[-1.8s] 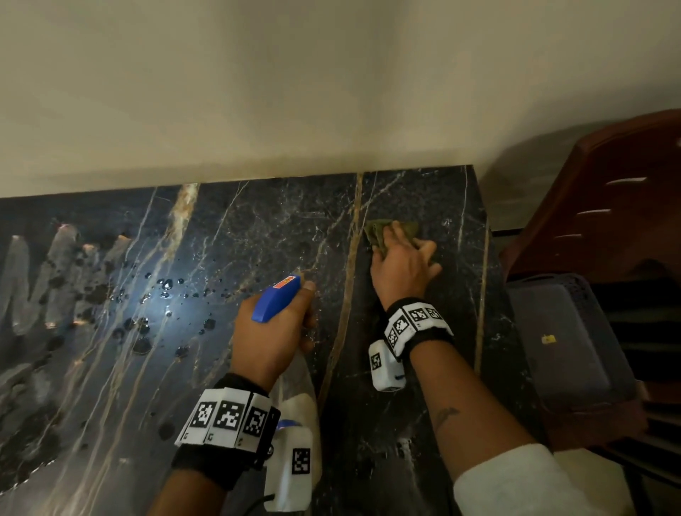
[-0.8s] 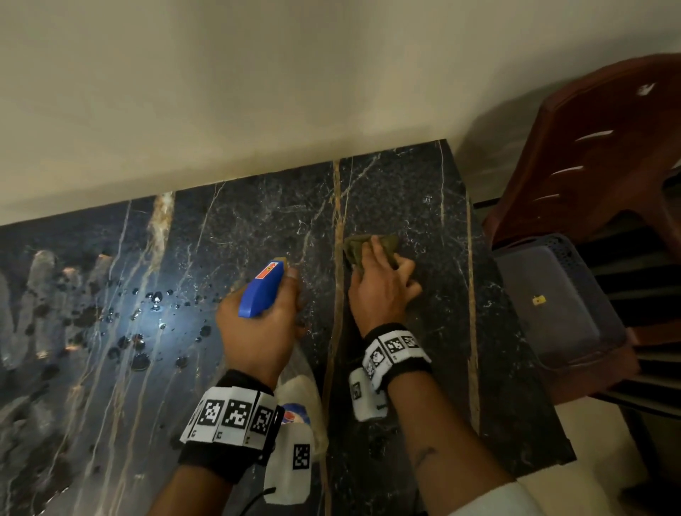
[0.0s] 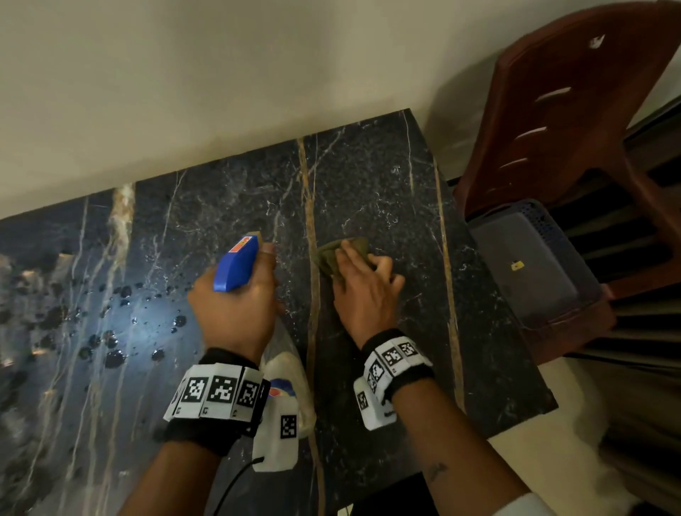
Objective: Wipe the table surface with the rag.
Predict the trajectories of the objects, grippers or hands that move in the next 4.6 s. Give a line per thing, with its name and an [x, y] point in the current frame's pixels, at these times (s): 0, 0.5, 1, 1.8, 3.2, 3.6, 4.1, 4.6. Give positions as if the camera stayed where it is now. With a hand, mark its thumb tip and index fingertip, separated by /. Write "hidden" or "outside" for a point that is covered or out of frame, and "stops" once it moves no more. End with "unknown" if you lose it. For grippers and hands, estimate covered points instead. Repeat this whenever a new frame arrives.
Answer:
olive green rag: [343, 255] [358, 272] [357, 266] [366, 314] [390, 382] [372, 412] [365, 446] [365, 459]
clear spray bottle with blue nozzle: [277, 343] [279, 344] [286, 345] [281, 404] outside outside outside outside
left hand: [268, 241]/[275, 266] [270, 240]/[279, 262] [278, 244]/[281, 275] [279, 298]/[280, 325] [294, 427]/[294, 453] [294, 445]/[295, 471] [297, 463]/[301, 492] [294, 481]/[299, 508]
right hand: [333, 278]/[335, 253] [354, 298]/[352, 270] [349, 289]/[355, 263] [364, 341]/[362, 310] [385, 411]/[386, 376] [374, 444]/[369, 405] [370, 487]/[363, 441] [362, 504]/[362, 455]

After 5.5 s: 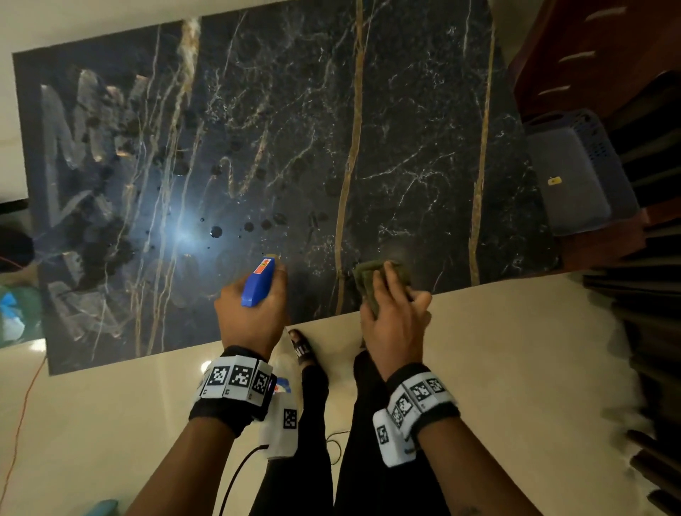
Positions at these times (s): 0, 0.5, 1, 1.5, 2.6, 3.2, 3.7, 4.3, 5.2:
olive green rag: [378, 276] [351, 279] [348, 272] [331, 268] [311, 256] [337, 231] [336, 218] [347, 192] [339, 171]
clear spray bottle with blue nozzle: [277, 352] [245, 356] [235, 354] [237, 338] [227, 318] [194, 307] [199, 284] [203, 244] [200, 206]
left hand: [283, 261]/[281, 293] [255, 267]/[254, 294] [243, 262]/[246, 287] [248, 250]/[251, 272] [239, 231]/[243, 252] [208, 215]/[209, 246] [214, 193]/[217, 220] [216, 153]/[218, 184] [213, 111]/[214, 147]
right hand: [362, 305]/[373, 277] [337, 304]/[345, 277] [330, 294]/[341, 266] [319, 293]/[325, 262] [308, 280]/[300, 250] [327, 251]/[332, 226] [324, 240]/[331, 215] [331, 213]/[345, 188] [329, 193]/[332, 168]

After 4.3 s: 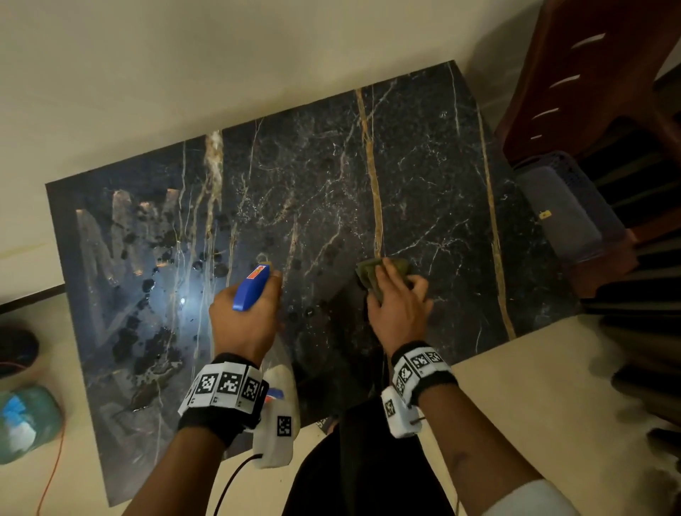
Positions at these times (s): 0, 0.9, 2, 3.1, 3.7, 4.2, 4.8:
olive green rag: [381, 272] [371, 254] [369, 225] [329, 213] [328, 203] [334, 180] [345, 146]
clear spray bottle with blue nozzle: [273, 359] [271, 326] [249, 296] [249, 267] [253, 259] [254, 257] [241, 263]
left hand: [275, 271]/[276, 296] [272, 238]/[273, 266] [246, 215]/[251, 235] [245, 189]/[249, 210] [248, 188]/[253, 208] [252, 181]/[256, 203] [233, 190]/[238, 211]
right hand: [370, 294]/[378, 268] [365, 276]/[363, 252] [356, 244]/[362, 221] [321, 236]/[320, 213] [328, 221]/[321, 200] [331, 200]/[327, 178] [336, 161]/[340, 143]

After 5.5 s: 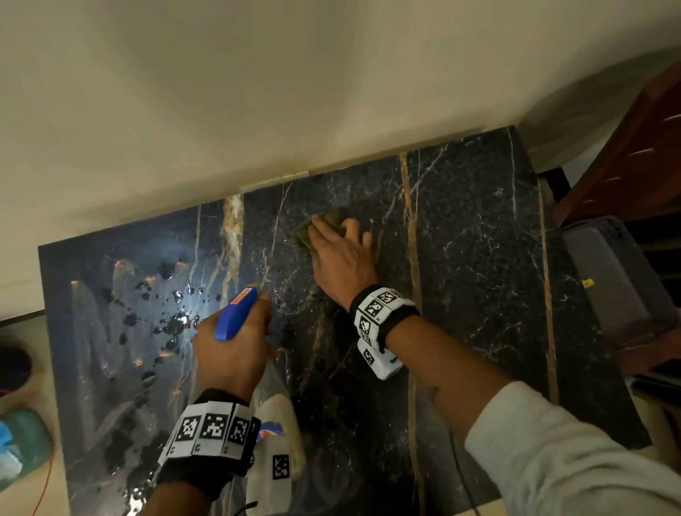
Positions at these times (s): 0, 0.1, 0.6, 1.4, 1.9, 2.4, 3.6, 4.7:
olive green rag: [318, 228] [322, 225] [324, 210] [366, 174] [318, 184] [277, 203] [246, 199] [315, 261]
clear spray bottle with blue nozzle: [268, 388] [269, 385] [269, 379] [255, 385] [257, 386] [238, 390] [198, 431] [193, 470]
left hand: [263, 294]/[270, 317] [263, 290]/[271, 313] [263, 285]/[270, 309] [246, 294]/[255, 314] [250, 293]/[260, 310] [232, 296]/[240, 318] [191, 333]/[201, 347] [179, 364]/[191, 389]
right hand: [317, 255]/[312, 229] [321, 246]/[316, 222] [321, 233]/[317, 208] [359, 190]/[361, 176] [315, 205]/[315, 184] [282, 225]/[275, 201] [249, 218]/[247, 204] [303, 280]/[310, 254]

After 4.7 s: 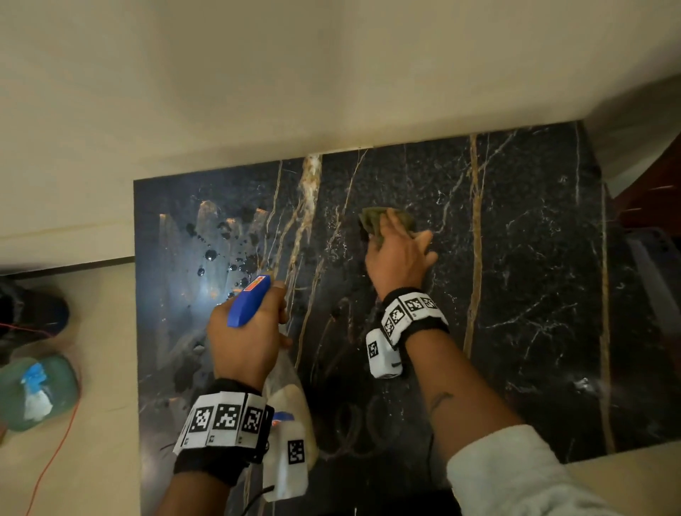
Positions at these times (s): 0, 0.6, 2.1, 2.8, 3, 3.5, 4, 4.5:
olive green rag: [385, 221] [385, 260] [377, 324] [361, 357] [357, 370] [349, 409] [355, 426] [377, 436]
clear spray bottle with blue nozzle: [281, 378] [258, 423] [271, 461] [270, 505] outside outside outside outside
left hand: [275, 283]/[282, 308] [255, 321]/[262, 348] [281, 355]/[286, 374] [282, 395]/[285, 422] [282, 410]/[286, 438] [289, 427]/[294, 448] [304, 432]/[307, 452] [308, 437]/[311, 457]
right hand: [373, 238]/[380, 215] [370, 278]/[381, 254] [367, 355]/[373, 320] [352, 388]/[356, 350] [358, 403]/[356, 364] [347, 445]/[342, 402] [352, 462]/[350, 417] [367, 474]/[373, 429]

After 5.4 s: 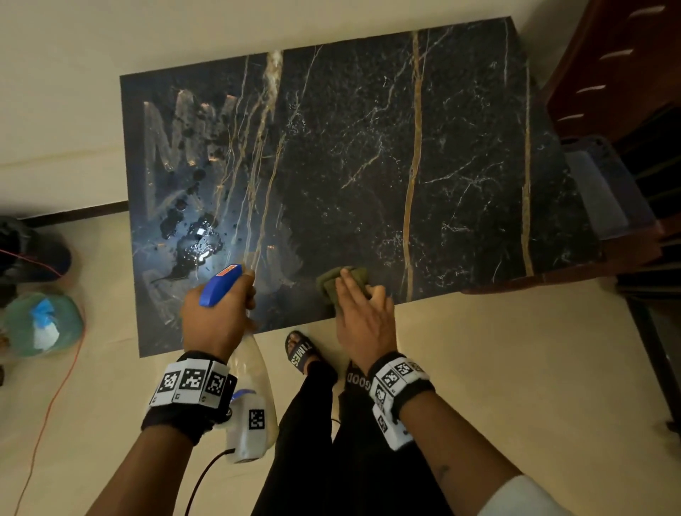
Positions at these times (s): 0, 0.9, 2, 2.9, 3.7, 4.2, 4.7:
olive green rag: [342, 284] [334, 280] [299, 278] [292, 251] [260, 253] [264, 240] [253, 230]
clear spray bottle with blue nozzle: [245, 357] [204, 386] [169, 357] [133, 323] [136, 309] [145, 273] [140, 246]
left hand: [248, 273]/[253, 287] [213, 298]/[217, 320] [187, 271]/[189, 292] [150, 235]/[152, 253] [152, 220]/[157, 243] [163, 188]/[165, 213] [159, 168]/[158, 192]
right hand: [342, 313]/[342, 282] [318, 305]/[332, 278] [284, 300]/[294, 272] [282, 271]/[289, 248] [261, 275]/[259, 247] [260, 263]/[262, 236] [250, 254]/[249, 224]

